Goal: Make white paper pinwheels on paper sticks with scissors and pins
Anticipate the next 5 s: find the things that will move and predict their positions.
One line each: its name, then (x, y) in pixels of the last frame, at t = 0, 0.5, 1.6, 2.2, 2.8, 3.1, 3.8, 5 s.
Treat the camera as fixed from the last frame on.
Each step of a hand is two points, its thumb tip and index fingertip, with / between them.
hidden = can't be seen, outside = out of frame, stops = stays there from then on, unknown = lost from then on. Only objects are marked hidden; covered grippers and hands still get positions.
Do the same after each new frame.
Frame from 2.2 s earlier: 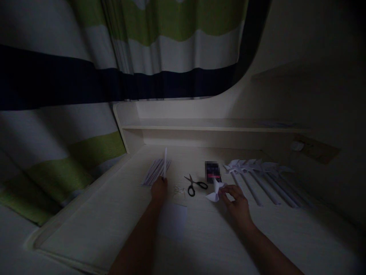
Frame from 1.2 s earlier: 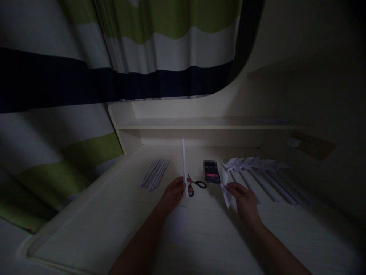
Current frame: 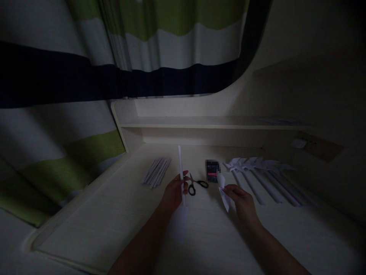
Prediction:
rolled white paper stick: (182, 176) (185, 183) (200, 214) (201, 215) (201, 217) (201, 217) (197, 231) (194, 230)
white paper pinwheel head: (222, 190) (222, 191) (222, 192) (224, 190) (224, 190) (224, 190) (212, 202) (214, 203)
left hand: (185, 180)/(187, 173) (184, 179)/(189, 179) (206, 194)/(211, 202) (209, 196)/(212, 202) (210, 197)/(211, 204) (210, 198)/(211, 205) (208, 196)/(209, 205) (208, 200)/(205, 204)
right hand: (224, 189)/(225, 190) (222, 189)/(225, 190) (226, 194)/(224, 193) (227, 194)/(226, 193) (227, 196)/(226, 193) (228, 195)/(226, 193) (222, 208)/(215, 204) (222, 210)/(217, 209)

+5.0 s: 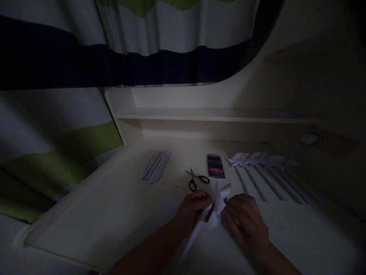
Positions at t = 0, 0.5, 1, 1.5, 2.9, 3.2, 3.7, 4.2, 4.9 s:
rolled white paper stick: (196, 232) (195, 233) (196, 233) (197, 233) (197, 218) (205, 209) (202, 204) (242, 172) (241, 171)
white paper pinwheel head: (218, 204) (218, 206) (219, 207) (219, 208) (192, 175) (195, 169) (193, 164) (240, 141) (241, 150)
left hand: (212, 200)/(207, 204) (212, 200)/(208, 206) (212, 205)/(210, 205) (212, 206)/(209, 207) (193, 180)/(194, 183) (198, 183)/(199, 182) (196, 181)/(198, 179) (217, 175)/(202, 163) (221, 176)/(207, 163)
right hand: (227, 211)/(222, 211) (225, 211)/(221, 209) (224, 211)/(221, 209) (223, 211)/(220, 210) (195, 219)/(199, 222) (202, 210)/(202, 211) (200, 211)/(200, 214) (242, 179)/(237, 179) (242, 181)/(239, 180)

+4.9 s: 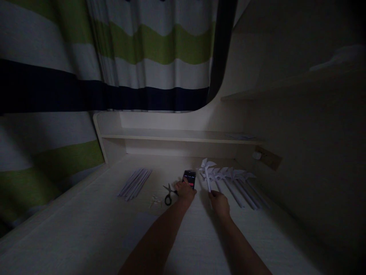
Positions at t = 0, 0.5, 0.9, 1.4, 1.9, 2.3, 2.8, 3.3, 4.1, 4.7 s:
rolled white paper stick: (209, 184) (203, 186) (204, 192) stops
white paper pinwheel head: (206, 166) (200, 171) (200, 176) stops
smartphone with lit screen: (189, 180) (182, 180) stops
left hand: (195, 190)/(184, 178) (188, 190)/(177, 180) (185, 191)/(175, 181) (186, 190)/(175, 180) (187, 189)/(176, 180) (187, 190)/(177, 180) (188, 189)/(178, 180) (188, 189)/(177, 180) (174, 193)/(166, 182) (150, 196)/(151, 194)
right hand: (210, 193)/(209, 193) (207, 197)/(206, 196) (206, 197)/(207, 199) (208, 196)/(208, 198) (207, 197)/(207, 199) (208, 198)/(209, 198) (210, 197)/(210, 199) (211, 197)/(210, 199) (195, 202)/(196, 204) (168, 227)/(165, 223)

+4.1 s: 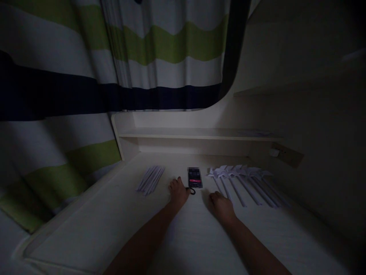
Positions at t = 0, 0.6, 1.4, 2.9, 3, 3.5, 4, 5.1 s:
white square paper sheet: (173, 227) (173, 227) (173, 227) (161, 224) (161, 222) (164, 218) stops
left hand: (189, 188)/(180, 178) (166, 191)/(167, 189) (172, 193)/(173, 189) (166, 213)/(168, 205) (166, 214)/(169, 205) (166, 213)/(168, 203) (168, 214)/(172, 204) (167, 204)/(168, 198)
right hand: (211, 197)/(211, 200) (187, 219)/(183, 216) (175, 235)/(173, 222) (173, 237)/(173, 227) (173, 236)/(172, 224) (175, 216)/(176, 205) (176, 217)/(176, 203) (178, 211)/(178, 205)

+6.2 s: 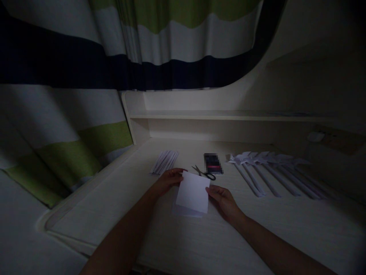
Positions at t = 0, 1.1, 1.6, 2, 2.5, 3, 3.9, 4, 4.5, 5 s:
white square paper sheet: (193, 192) (190, 197) (186, 196) (192, 187) (203, 183) (201, 186) (203, 191) (203, 191) (203, 192) (207, 186)
white square paper sheet: hidden hidden hidden hidden hidden hidden (195, 182) (196, 189) (197, 193) (196, 193)
left hand: (183, 179)/(186, 173) (181, 185)/(183, 183) (177, 182)/(175, 183) (180, 179)/(174, 181) (189, 177)/(193, 181) (191, 181)/(188, 184) (206, 190)/(206, 190) (204, 189)/(205, 189) (204, 189)/(203, 189) (201, 187)/(199, 188)
right hand: (207, 189)/(203, 190) (203, 193)/(196, 192) (201, 193)/(199, 192) (210, 186)/(204, 192) (212, 186)/(216, 193) (211, 190)/(212, 194) (208, 193)/(203, 182) (207, 194)/(202, 183) (207, 195)/(201, 184) (207, 198)/(208, 184)

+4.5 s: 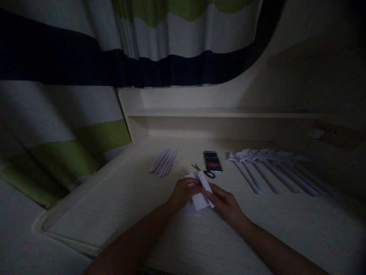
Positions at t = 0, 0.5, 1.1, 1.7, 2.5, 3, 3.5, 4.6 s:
white square paper sheet: (203, 190) (207, 185) (204, 190) (200, 187) (216, 176) (217, 175) stops
white square paper sheet: (196, 192) (195, 192) (195, 193) (192, 190) (185, 198) (190, 199) (189, 201) (181, 201)
left hand: (203, 188)/(203, 188) (201, 185)/(199, 187) (200, 189)/(200, 181) (188, 176)/(188, 172) (179, 187)/(178, 179) (195, 220)/(198, 182) (191, 221)/(199, 187) (196, 210)/(193, 199)
right hand: (207, 194)/(201, 182) (207, 197)/(208, 183) (210, 189)/(209, 186) (212, 188)/(212, 189) (225, 179)/(227, 180) (227, 177)/(228, 179) stops

